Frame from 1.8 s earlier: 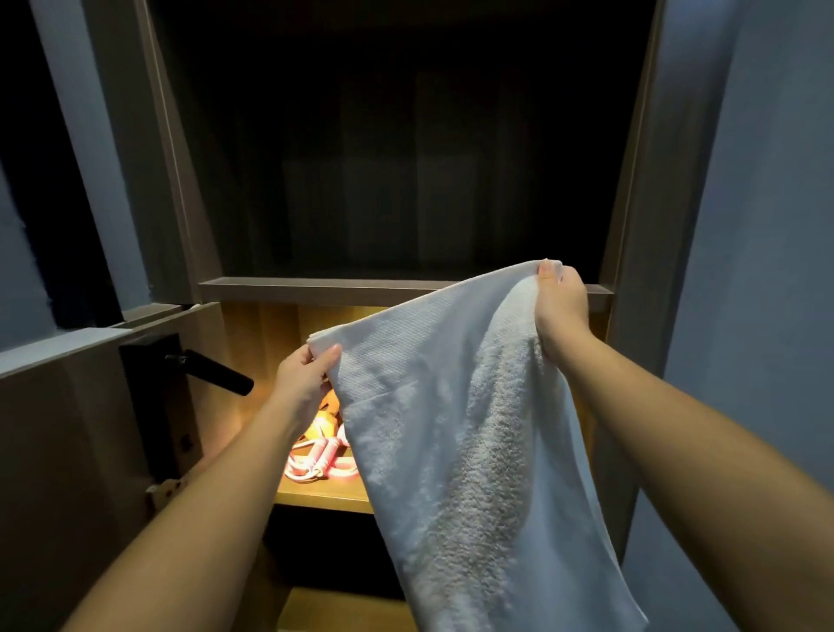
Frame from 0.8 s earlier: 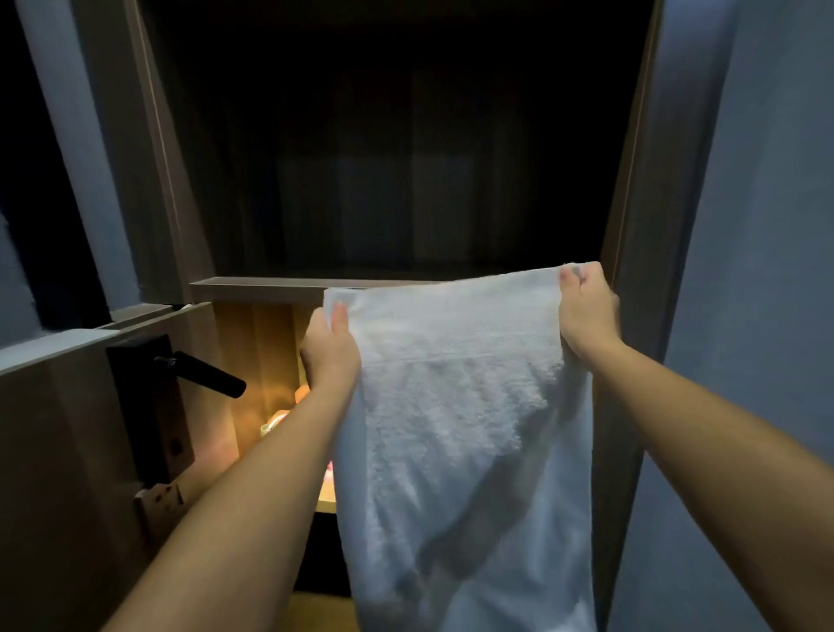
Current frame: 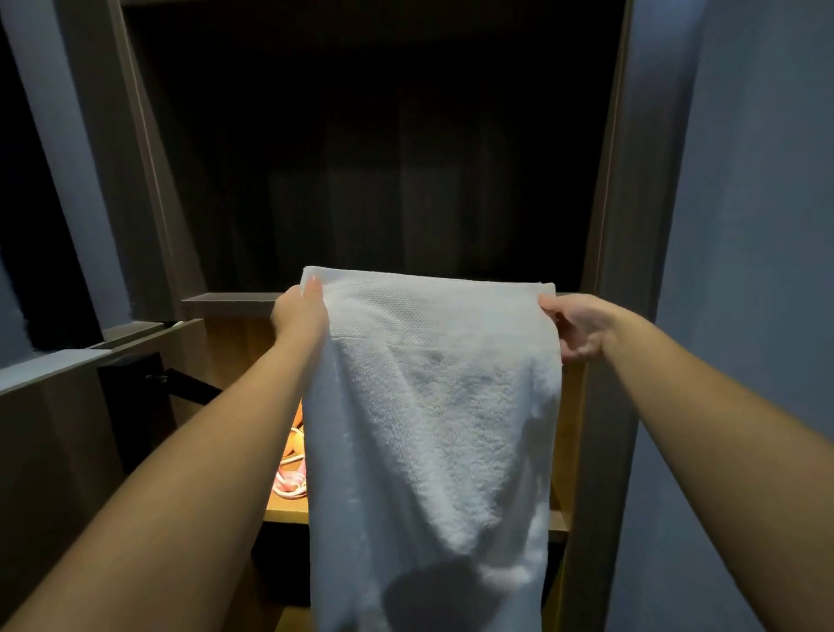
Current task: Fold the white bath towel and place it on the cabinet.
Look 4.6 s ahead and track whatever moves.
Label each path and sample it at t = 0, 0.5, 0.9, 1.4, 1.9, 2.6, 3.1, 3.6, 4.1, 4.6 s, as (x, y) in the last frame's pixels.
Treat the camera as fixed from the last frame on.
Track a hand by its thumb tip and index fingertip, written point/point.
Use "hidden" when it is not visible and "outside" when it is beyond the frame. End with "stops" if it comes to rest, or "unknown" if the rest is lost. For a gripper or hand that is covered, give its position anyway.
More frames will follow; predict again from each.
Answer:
white bath towel: (430, 450) (430, 435) (436, 440) (430, 590) outside outside outside outside outside (432, 507)
left hand: (310, 277)/(313, 292) (303, 266)/(316, 292) (310, 279)/(316, 307) (266, 448)/(287, 470) (161, 570)/(195, 619) outside outside outside (318, 626)/(327, 616) (289, 397)/(287, 364)
right hand: (535, 306)/(532, 322) (543, 265)/(536, 288) (553, 275)/(542, 300) (583, 419)/(564, 433) (714, 536)/(671, 567) outside outside outside (574, 596)/(562, 609) (594, 382)/(599, 407)

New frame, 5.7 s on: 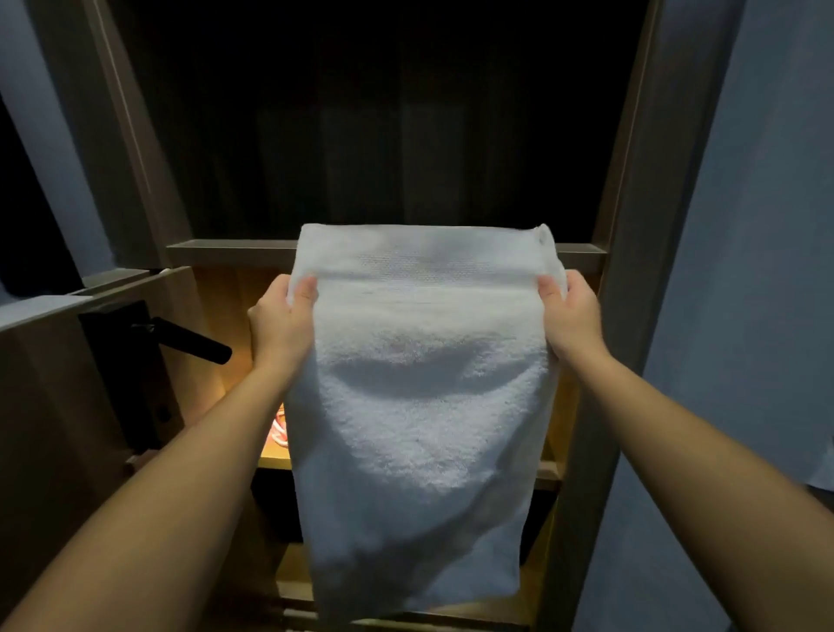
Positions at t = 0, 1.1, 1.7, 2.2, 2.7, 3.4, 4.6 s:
white bath towel: (421, 410) outside outside outside outside outside (429, 569)
left hand: (310, 275)/(314, 296) outside outside outside (326, 585)/(324, 578) (351, 610)/(356, 630) (286, 514)/(292, 478)
right hand: (540, 273)/(537, 282) outside (565, 624)/outside outside (523, 602)/(525, 592) (505, 622)/outside (603, 496)/(591, 447)

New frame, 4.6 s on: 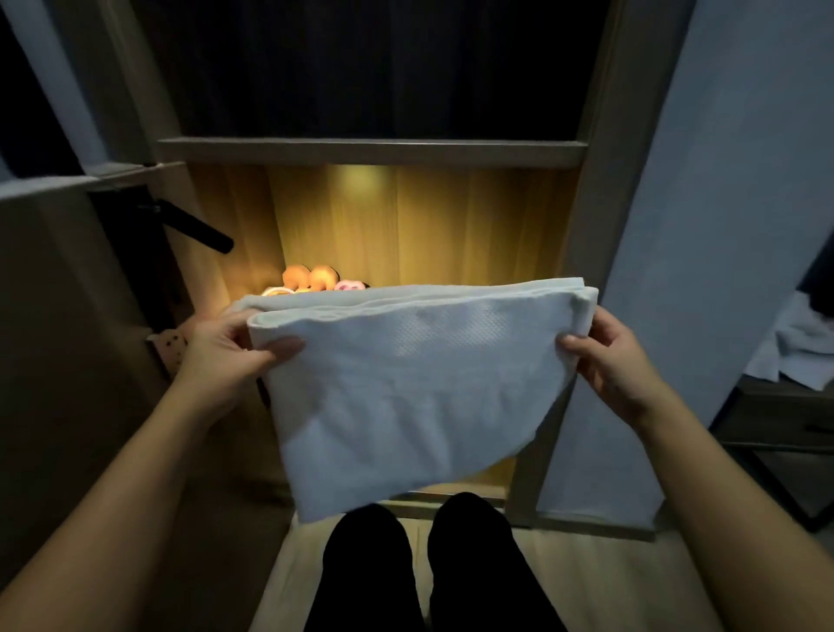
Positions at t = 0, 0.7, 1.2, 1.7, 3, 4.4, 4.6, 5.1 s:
white bath towel: (417, 384) (427, 555) (442, 595) (426, 602) (430, 577) (429, 577) (430, 580) (430, 585)
left hand: (299, 340)/(302, 313) (317, 398)/(322, 413) (340, 458)/(334, 460) (351, 477)/(346, 508) (310, 589)/(303, 587) (293, 626)/(295, 603) (297, 627)/(297, 610) (299, 619)/outside
right hand: (559, 331)/(554, 301) (542, 414)/(537, 422) (516, 472)/(518, 480) (500, 480)/(506, 500) (537, 550)/(547, 564) outside/(584, 621) outside (583, 622)/outside

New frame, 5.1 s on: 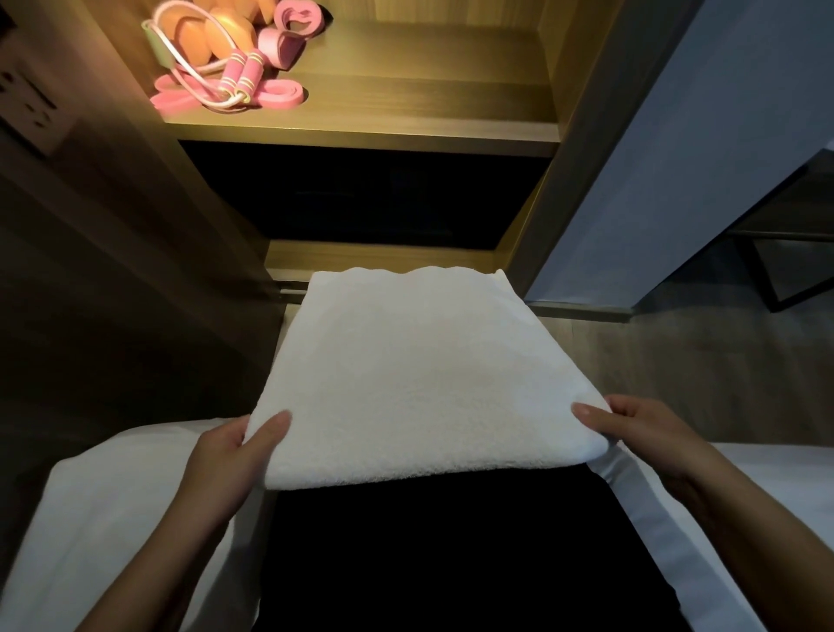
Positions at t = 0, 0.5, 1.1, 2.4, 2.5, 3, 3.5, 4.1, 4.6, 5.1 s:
left hand: (285, 415)/(290, 423) (344, 371)/(324, 319) (354, 390)/(307, 370) (308, 296)/(296, 317) (309, 301)/(294, 324) (316, 283)/(303, 306) (317, 274)/(325, 297) (320, 271)/(312, 283) (397, 310)/(385, 280) (420, 384)/(400, 336)
right hand: (577, 407)/(572, 420) (488, 380)/(499, 322) (484, 377)/(518, 349) (503, 283)/(515, 299) (501, 285)/(512, 300) (488, 275)/(502, 289) (480, 270)/(482, 294) (497, 269)/(510, 281) (436, 301)/(441, 275) (432, 373)/(433, 327)

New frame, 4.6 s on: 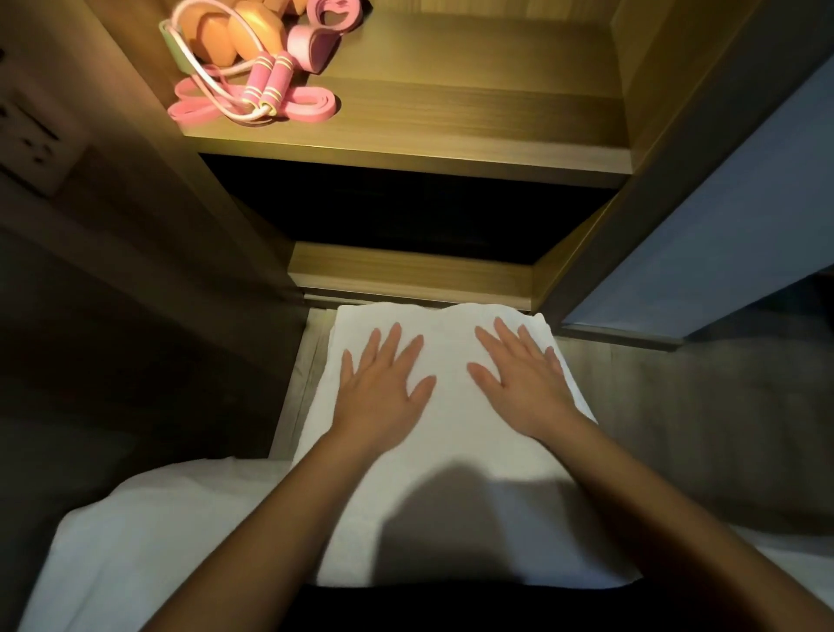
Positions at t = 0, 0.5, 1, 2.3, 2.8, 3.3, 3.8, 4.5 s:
white bath towel: (450, 446) (455, 453) (454, 482) (457, 489) (463, 475) (462, 486) (460, 474) (450, 442)
left hand: (428, 372)/(416, 331) (452, 484)/(431, 410) (394, 587)/(398, 478) (357, 427)/(347, 424) (362, 398)/(355, 396) (290, 456)/(288, 427) (285, 447)/(287, 413) (283, 419)/(299, 403)
right hand: (473, 361)/(479, 325) (465, 464)/(468, 399) (547, 568)/(535, 468) (536, 421)/(530, 424) (546, 399)/(548, 406) (634, 439)/(606, 429) (645, 426)/(622, 420) (603, 417)/(592, 397)

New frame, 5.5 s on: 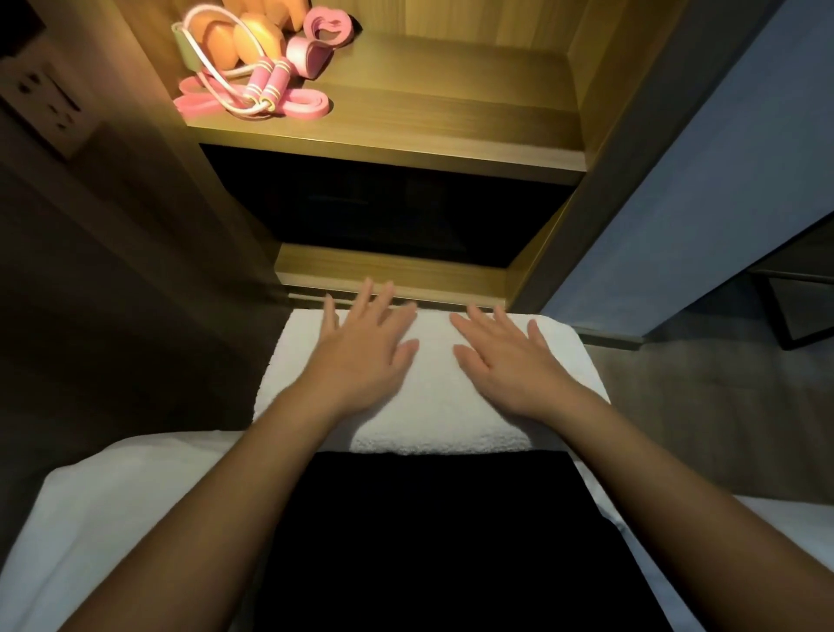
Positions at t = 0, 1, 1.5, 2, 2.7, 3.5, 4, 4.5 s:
white bath towel: (430, 382) (441, 388) (445, 390) (445, 387) (432, 388) stops
left hand: (416, 332)/(416, 296) (290, 382)/(304, 406) (299, 359)/(317, 391) (386, 331)/(373, 308) (448, 348)/(430, 313) (447, 359)/(437, 320) (444, 353)/(436, 317) (423, 418)/(414, 345)
right hand: (456, 343)/(451, 309) (370, 351)/(371, 321) (378, 351)/(375, 324) (394, 357)/(390, 323) (548, 357)/(529, 385) (542, 322)/(549, 325) (545, 335)/(572, 310) (474, 395)/(469, 338)

